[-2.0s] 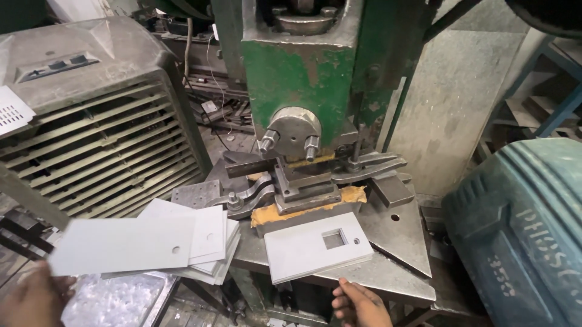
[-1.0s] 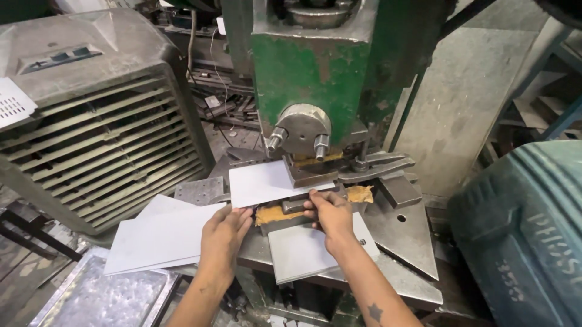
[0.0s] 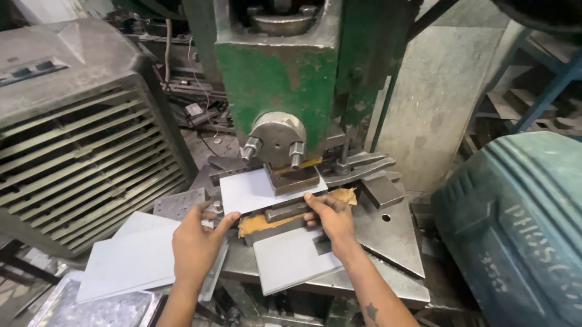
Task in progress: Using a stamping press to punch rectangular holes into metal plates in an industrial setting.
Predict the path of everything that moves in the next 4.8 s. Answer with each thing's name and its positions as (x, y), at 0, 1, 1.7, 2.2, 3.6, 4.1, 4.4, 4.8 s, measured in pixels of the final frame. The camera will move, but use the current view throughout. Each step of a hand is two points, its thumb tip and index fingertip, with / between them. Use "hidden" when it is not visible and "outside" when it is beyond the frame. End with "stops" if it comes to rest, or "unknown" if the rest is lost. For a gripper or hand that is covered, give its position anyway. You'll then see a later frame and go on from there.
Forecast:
grey rectangular metal plate: (271, 188) (269, 189) (267, 189) (292, 231) (301, 259) stops
grey rectangular metal plate: (141, 262) (141, 262) (141, 262) (141, 262) (239, 234) (267, 190) (268, 187) (275, 188)
left hand: (237, 216)/(208, 206) (240, 215)/(211, 206) (238, 215)/(226, 210) (224, 209)/(227, 223) (167, 251)/(174, 251) (223, 225)/(226, 220) (233, 222)/(226, 211) (243, 222)/(227, 210)
right hand: (309, 195)/(310, 206) (310, 195)/(311, 206) (311, 193)/(309, 205) (317, 240)/(315, 247) (293, 274)/(292, 261) (296, 201)/(295, 202) (297, 197)/(300, 208) (303, 196)/(308, 208)

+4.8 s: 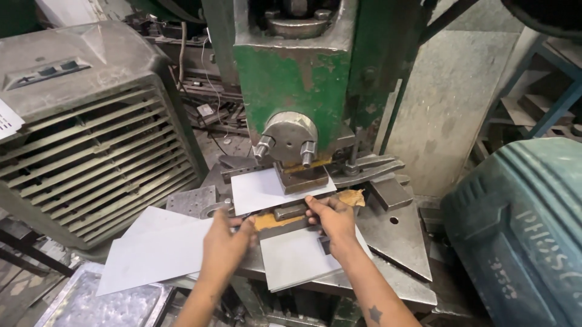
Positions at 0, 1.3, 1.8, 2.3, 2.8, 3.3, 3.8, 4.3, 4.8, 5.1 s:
grey rectangular metal plate: (280, 188) (276, 189) (274, 186) (279, 193) (307, 251) (311, 254) (306, 253) stops
grey rectangular metal plate: (159, 255) (159, 255) (159, 255) (159, 255) (159, 255) (163, 253) (156, 257) (132, 264) (157, 246) (132, 243)
left hand: (248, 221)/(233, 209) (244, 216)/(214, 201) (242, 214)/(216, 198) (234, 214)/(230, 205) (229, 214)/(232, 217) (151, 266)/(137, 260) (98, 286)/(113, 287) (43, 286)/(59, 287) (82, 280)/(102, 279) (66, 272)/(64, 284)
right hand: (308, 196)/(312, 209) (306, 199)/(316, 211) (309, 195)/(311, 205) (313, 195)/(311, 198) (342, 257)/(341, 261) (340, 266)/(341, 284) (336, 264)/(332, 279) (327, 270)/(323, 284) (317, 280)/(312, 290) (313, 283)/(309, 296)

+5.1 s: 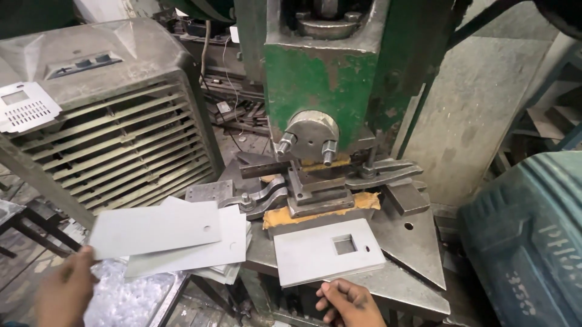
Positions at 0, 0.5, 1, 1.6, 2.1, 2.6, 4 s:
grey rectangular metal plate: (156, 229) (281, 210) (299, 222) (294, 187) (297, 186) stops
left hand: (94, 251)/(90, 263) (217, 230)/(227, 234) (240, 239)/(249, 242) (249, 216)/(246, 207) (269, 214)/(249, 206) (257, 212)/(237, 197) (258, 212)/(243, 195)
right hand: (326, 284)/(321, 297) (314, 256)/(310, 243) (338, 248)/(333, 249) (331, 198)/(330, 207) (332, 197)/(330, 209) (334, 197)/(333, 210) (336, 196)/(334, 204)

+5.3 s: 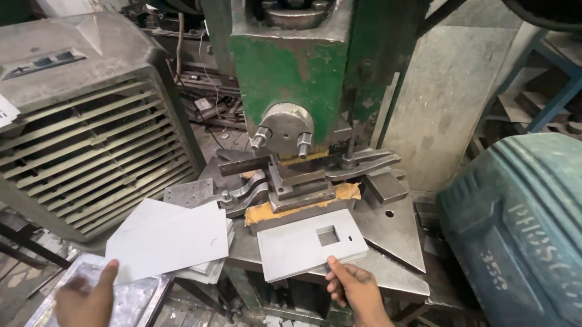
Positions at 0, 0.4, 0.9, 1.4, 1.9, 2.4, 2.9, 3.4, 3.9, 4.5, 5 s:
grey rectangular metal plate: (166, 246) (160, 242) (156, 234) (282, 198) (270, 190) (272, 184) (277, 183) (274, 184) (273, 182) (273, 180) (277, 184)
left hand: (114, 267)/(83, 285) (92, 258)/(97, 268) (76, 254)/(89, 250) (229, 219)/(241, 219) (228, 218)/(226, 214) (239, 219)/(226, 208) (243, 212)/(207, 190) (235, 211)/(212, 199) (234, 209)/(214, 196) (231, 205)/(222, 201) (222, 201)/(224, 203)
right hand: (332, 260)/(331, 279) (323, 269)/(321, 287) (319, 271)/(316, 287) (306, 212)/(303, 217) (296, 200)/(295, 202) (298, 196)/(297, 203) (302, 193)/(302, 204) (303, 195)/(303, 204) (303, 193)/(305, 205) (305, 190)/(305, 201) (306, 192)/(302, 197)

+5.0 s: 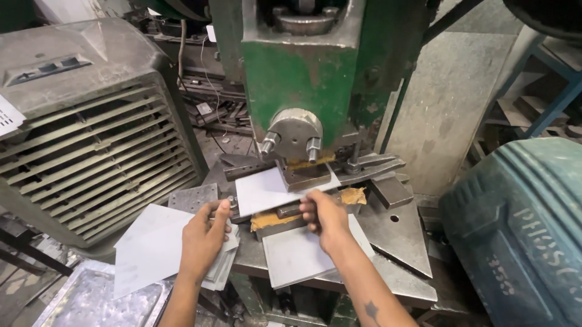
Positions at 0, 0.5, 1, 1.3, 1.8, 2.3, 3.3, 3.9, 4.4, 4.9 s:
grey rectangular metal plate: (285, 188) (318, 250) (314, 254) stops
grey rectangular metal plate: (166, 253) (166, 253) (173, 244) (167, 239) (256, 207) (279, 188) (280, 187) (282, 189) (281, 187) (285, 200)
left hand: (226, 204)/(227, 206) (219, 207)/(223, 207) (110, 277)/(116, 281) (95, 261)/(104, 263) (198, 223)/(203, 225) (232, 203)/(239, 204) (243, 212)/(230, 203) (245, 212)/(233, 205) (247, 211)/(223, 198) (225, 205)/(239, 220)
right hand: (309, 195)/(305, 200) (338, 265)/(334, 278) (331, 277)/(327, 294) (317, 274)/(311, 288) (312, 262)/(304, 268) (308, 197)/(305, 203) (310, 196)/(308, 207) (312, 197)/(310, 208) (313, 197)/(318, 212) (313, 198)/(310, 201)

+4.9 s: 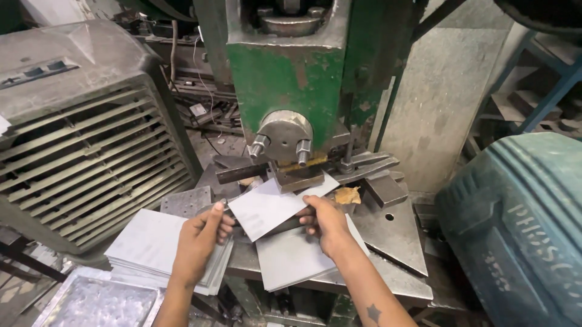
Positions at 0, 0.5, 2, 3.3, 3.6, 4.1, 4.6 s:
grey rectangular metal plate: (280, 202) (313, 252) (304, 256) stops
grey rectangular metal plate: (159, 243) (159, 243) (174, 245) (277, 203) (275, 189) stops
left hand: (220, 208)/(235, 223) (189, 213)/(175, 202) (111, 246)/(108, 246) (227, 225)/(232, 221) (237, 218)/(234, 207) (242, 219)/(227, 206) (232, 217)/(220, 208)
right hand: (309, 199)/(305, 202) (331, 258)/(330, 271) (333, 289)/(331, 304) (304, 211)/(303, 215) (302, 197)/(302, 204) stops

